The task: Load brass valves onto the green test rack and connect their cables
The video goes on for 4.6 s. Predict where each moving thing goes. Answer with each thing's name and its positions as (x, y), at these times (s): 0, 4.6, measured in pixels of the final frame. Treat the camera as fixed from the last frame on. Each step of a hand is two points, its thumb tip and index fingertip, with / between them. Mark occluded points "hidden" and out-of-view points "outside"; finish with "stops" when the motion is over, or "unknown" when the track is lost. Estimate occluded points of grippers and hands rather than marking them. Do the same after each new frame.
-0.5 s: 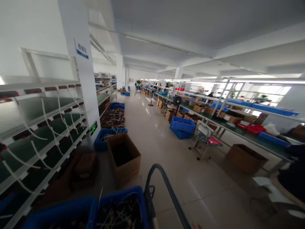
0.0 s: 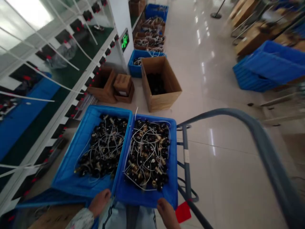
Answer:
left hand: (111, 190)/(113, 196) (141, 175)/(140, 184)
right hand: (160, 204)/(157, 203) (153, 172)/(153, 177)

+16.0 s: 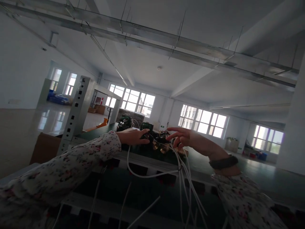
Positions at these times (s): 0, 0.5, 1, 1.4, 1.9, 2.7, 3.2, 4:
brass valve with white cable: (145, 135) (127, 127) (126, 135) (121, 133) (103, 127) stops
brass valve with white cable: (156, 141) (147, 138) (146, 132) (143, 133) (135, 133) (120, 132) stops
brass valve with white cable: hidden hidden hidden hidden (148, 139) (164, 142) (164, 148) (180, 152)
brass valve with white cable: hidden hidden hidden hidden (164, 136) (174, 140) (172, 139) hidden
brass valve with white cable: hidden (177, 142) (177, 142) (177, 142) (186, 145) (202, 150) (204, 152) (201, 154)
left hand: (149, 141)/(150, 130) (136, 132)/(134, 126) (124, 138)/(131, 130) (120, 135)/(124, 125) (154, 137)/(153, 130) (168, 148)/(167, 139) (175, 147)/(165, 146) (182, 150)/(180, 151)
right hand: (171, 142)/(166, 133) (153, 139)/(159, 135) (144, 138)/(150, 132) (139, 139)/(143, 133) (162, 139)/(166, 130) (181, 144)/(183, 142) (167, 144)/(169, 135) (195, 152)/(197, 144)

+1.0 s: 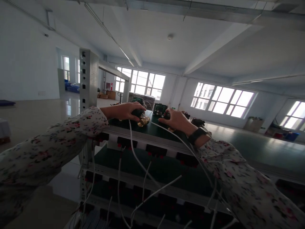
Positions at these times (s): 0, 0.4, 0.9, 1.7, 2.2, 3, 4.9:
brass valve with white cable: (140, 117) (134, 115) (115, 110) (115, 110) (115, 110) (115, 110) (129, 115)
brass valve with white cable: (162, 113) (159, 114) (149, 114) (134, 114) stops
brass valve with white cable: hidden hidden (163, 121) (176, 123) (175, 129) (194, 133) (153, 118)
brass valve with white cable: hidden hidden (181, 117) (193, 120) (190, 120) hidden (172, 126)
brass valve with white cable: (198, 123) (198, 123) (210, 126) (232, 132) (234, 134) (229, 136) (193, 130)
left hand: (138, 121)/(144, 112) (133, 118)/(137, 107) (171, 118)/(169, 110) (186, 129)/(185, 120) (196, 129)/(183, 127) (204, 132)/(201, 133) (112, 116)/(118, 118)
right hand: (159, 120)/(166, 113) (154, 121)/(158, 115) (179, 120)/(184, 110) (202, 125)/(204, 123) (184, 125)/(186, 116) (220, 134)/(222, 125) (80, 228)/outside

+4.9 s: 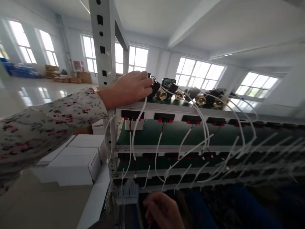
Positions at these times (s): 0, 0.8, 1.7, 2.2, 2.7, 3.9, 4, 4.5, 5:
brass valve with white cable: (156, 90) (132, 85) stops
left hand: (147, 91)/(148, 93) (184, 222)/(183, 223) (183, 152)/(170, 154) (182, 151)/(171, 155) (174, 148)/(186, 142) (170, 150)/(175, 159) (169, 149)/(173, 159) (168, 149)/(172, 158) (168, 150)/(173, 162)

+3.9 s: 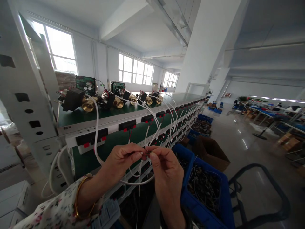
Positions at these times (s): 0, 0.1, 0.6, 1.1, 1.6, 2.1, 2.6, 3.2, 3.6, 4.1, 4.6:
white test lead: (129, 143) (129, 143) (129, 143) (129, 143) (129, 143) (129, 143) (129, 143) (129, 152) (142, 160) (144, 169) hidden
left hand: (143, 153)/(148, 158) (142, 153)/(147, 158) (142, 153)/(146, 158) (141, 155)/(147, 160) (142, 158)/(144, 162) (140, 160)/(141, 164) (139, 163)/(141, 166) (112, 167)/(117, 165) (131, 97)/(130, 100) (168, 136)/(164, 140) (186, 132)/(187, 135)
right hand: (152, 154)/(151, 155) (151, 155)/(150, 156) (150, 155)/(149, 157) (150, 157)/(149, 158) (148, 160)/(148, 163) (148, 166)/(145, 170) (150, 168)/(147, 155) (128, 154)/(130, 140) (153, 182)/(147, 180) (157, 196)/(155, 196) unknown

